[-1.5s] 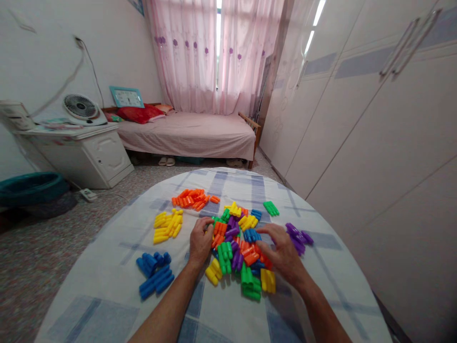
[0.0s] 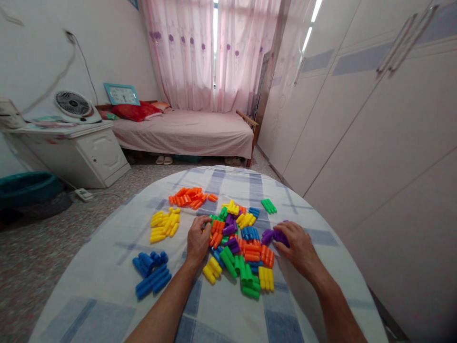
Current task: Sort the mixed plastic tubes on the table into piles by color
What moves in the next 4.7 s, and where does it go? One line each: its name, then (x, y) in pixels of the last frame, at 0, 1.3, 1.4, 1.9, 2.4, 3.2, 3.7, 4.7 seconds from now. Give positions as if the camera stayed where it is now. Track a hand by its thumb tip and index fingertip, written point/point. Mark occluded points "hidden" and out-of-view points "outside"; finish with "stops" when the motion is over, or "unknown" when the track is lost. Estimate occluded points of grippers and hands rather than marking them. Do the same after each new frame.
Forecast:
purple tube block: (233, 246) (233, 246) (233, 246) (234, 245) (281, 236) (280, 239) hidden hidden
purple tube block: (229, 230) (229, 230) (229, 230) (229, 230) (229, 230) (229, 230) (259, 230) (277, 228)
right hand: (280, 241)/(272, 231) (279, 233)/(274, 226) (257, 241)/(249, 232) (238, 252)/(230, 241) (283, 228)/(279, 222) (242, 230)/(236, 223) (265, 231)/(261, 228) (268, 235)/(261, 231)

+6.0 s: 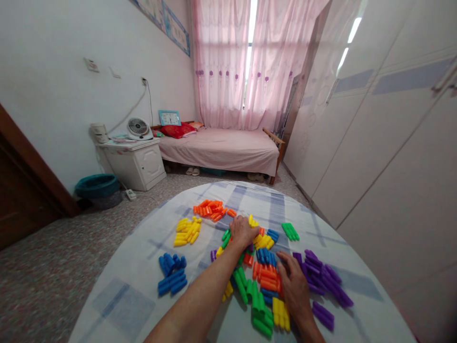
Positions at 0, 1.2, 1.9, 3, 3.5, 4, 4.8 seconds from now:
yellow tube block: (253, 222) (253, 222) (253, 222) (253, 219) (196, 215) (194, 214) hidden
yellow tube block: hidden (241, 221) (241, 221) (241, 221) (241, 221) (243, 222) (194, 214)
left hand: (256, 227)/(248, 225) (181, 222)/(181, 215) (216, 221)/(212, 201) (254, 222)/(252, 214) (200, 213)/(196, 212) (239, 222)/(245, 222) (190, 210)/(192, 211)

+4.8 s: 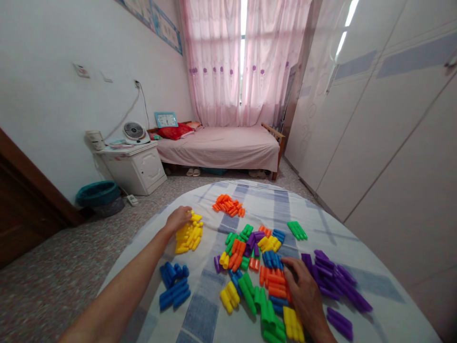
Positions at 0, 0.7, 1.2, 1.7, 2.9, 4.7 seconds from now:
yellow tube block: (224, 260) (224, 259) (212, 243) (196, 228) hidden hidden
yellow tube block: (293, 323) (293, 323) (293, 323) (293, 323) (293, 323) (191, 220)
left hand: (191, 214)/(193, 214) (229, 262)/(226, 248) (209, 246)/(214, 238) (199, 231)/(201, 223) (228, 248)/(232, 241) (213, 230)/(212, 227)

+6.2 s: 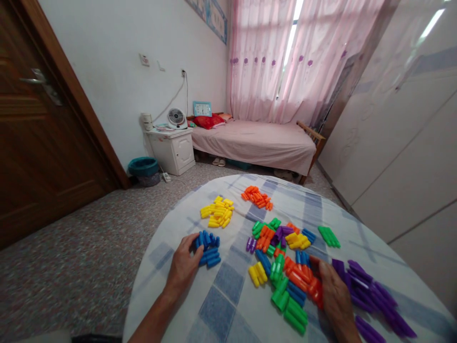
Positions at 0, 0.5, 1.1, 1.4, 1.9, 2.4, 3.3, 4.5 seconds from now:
blue tube block: (264, 261) (264, 261) (263, 256) (222, 241) (205, 254) (204, 253) (204, 253) hidden
blue tube block: (296, 293) (296, 293) (296, 293) (296, 293) (296, 293) (296, 293) (296, 293) (231, 249)
left hand: (201, 244)/(200, 234) (238, 258)/(246, 249) (260, 261)/(262, 259) (221, 241)/(222, 232) (200, 246)/(200, 240) (264, 293)/(273, 287) (297, 294)/(300, 292) (226, 256)/(229, 245)

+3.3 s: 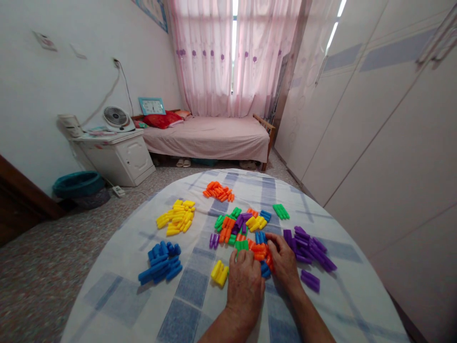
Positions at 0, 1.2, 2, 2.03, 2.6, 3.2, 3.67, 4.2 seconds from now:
blue tube block: (265, 270) (190, 253) (166, 250) (166, 250) (166, 250) hidden hidden hidden
left hand: (258, 272)/(260, 269) (181, 263)/(184, 250) (148, 250)/(146, 237) (149, 251)/(145, 237) (211, 226)/(211, 219) (218, 227)/(222, 221) (210, 223)/(218, 223) (216, 223)/(225, 225)

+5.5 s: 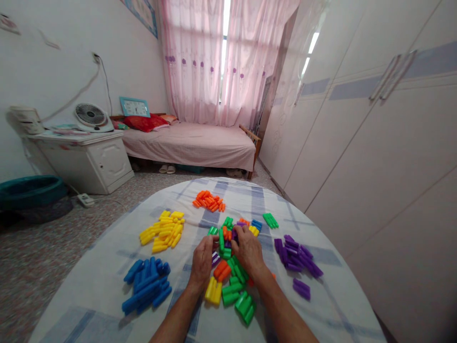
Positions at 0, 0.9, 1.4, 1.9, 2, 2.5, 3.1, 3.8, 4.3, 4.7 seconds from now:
blue tube block: (251, 251) (251, 251) (251, 251) (251, 251) (251, 251) (251, 251) (251, 251) (251, 251) (248, 246) (227, 244)
purple tube block: (235, 234) (295, 258) (295, 263) (294, 262) (294, 262) (294, 262) hidden hidden hidden hidden
purple tube block: (241, 224) (241, 224) (241, 224) (241, 224) (240, 226) (241, 224) (286, 277) stops
left hand: (213, 235)/(222, 238) (213, 236)/(222, 239) (212, 236)/(221, 239) (212, 235)/(221, 238) (212, 235)/(221, 238) (212, 235)/(221, 239) (212, 235)/(220, 239) (211, 235)/(220, 239) (217, 240)/(220, 237) (227, 246)/(227, 238)
right hand: (235, 240)/(233, 230) (301, 268)/(298, 253) (302, 276)/(300, 261) (250, 235)/(247, 223) (243, 232)/(241, 222) (245, 228)/(244, 221) (291, 279)/(286, 269) (260, 270)/(254, 261) (250, 249)/(250, 238) (232, 252)/(230, 239)

